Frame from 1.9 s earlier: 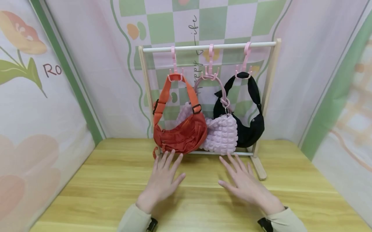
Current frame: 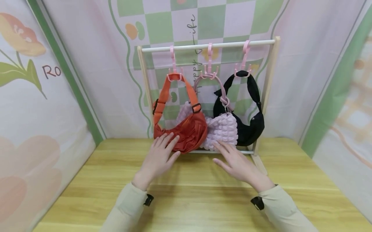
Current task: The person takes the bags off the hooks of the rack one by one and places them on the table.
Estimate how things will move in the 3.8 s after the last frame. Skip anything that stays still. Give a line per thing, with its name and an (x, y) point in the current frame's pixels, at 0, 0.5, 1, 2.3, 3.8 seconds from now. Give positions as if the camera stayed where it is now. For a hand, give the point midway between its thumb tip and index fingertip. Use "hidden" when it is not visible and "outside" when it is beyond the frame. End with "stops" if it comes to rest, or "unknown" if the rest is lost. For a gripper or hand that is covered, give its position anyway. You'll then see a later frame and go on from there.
right hand: (221, 151) (220, 146) (220, 142) (215, 128) (209, 111)

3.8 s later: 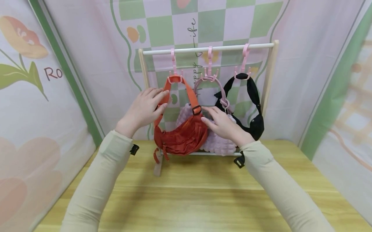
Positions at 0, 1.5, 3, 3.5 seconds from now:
left hand: (175, 99) (176, 83) (177, 71) (177, 63)
right hand: (209, 113) (206, 102) (205, 95) (204, 94)

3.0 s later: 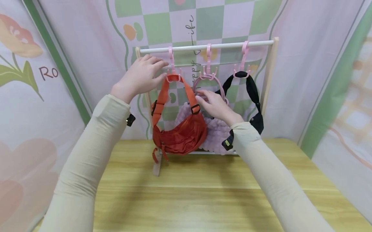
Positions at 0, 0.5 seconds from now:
left hand: (175, 69) (175, 61)

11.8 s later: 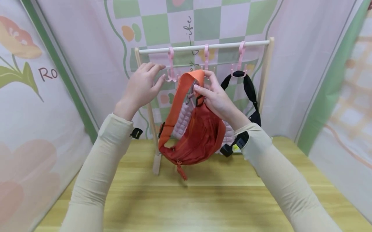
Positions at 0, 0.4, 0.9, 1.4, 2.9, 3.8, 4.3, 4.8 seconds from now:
red-orange waist bag: (198, 138) (199, 140) (200, 141) (200, 142) (198, 145) (194, 149) (193, 152) (191, 154)
left hand: (173, 73) (175, 81) (180, 91) (186, 102) (188, 118) (182, 115) (177, 113) (173, 112)
right hand: (204, 79) (206, 82) (208, 83) (209, 84) (219, 88) (221, 96) (221, 104) (220, 110)

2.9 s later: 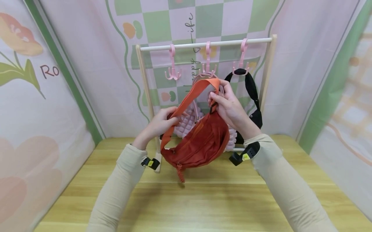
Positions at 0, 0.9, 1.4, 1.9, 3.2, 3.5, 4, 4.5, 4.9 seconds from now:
red-orange waist bag: (199, 143) (195, 148) (193, 150) (192, 153) (189, 155) (187, 156) (185, 157) (183, 157) (180, 159)
left hand: (189, 117) (183, 113) (178, 112) (174, 110) (169, 118) (167, 118) (166, 119) (163, 120) (159, 122)
right hand: (221, 87) (222, 95) (222, 102) (222, 108) (222, 116) (222, 117) (221, 119) (221, 120) (219, 122)

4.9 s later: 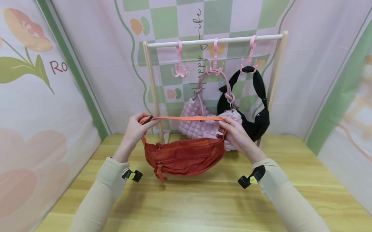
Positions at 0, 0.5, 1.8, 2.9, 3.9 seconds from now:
red-orange waist bag: (185, 157) (181, 158) (171, 159) (164, 163) (159, 173)
left hand: (165, 119) (160, 123) (147, 126) (134, 130) (130, 139)
right hand: (225, 120) (222, 123) (216, 127) (210, 133) (203, 141)

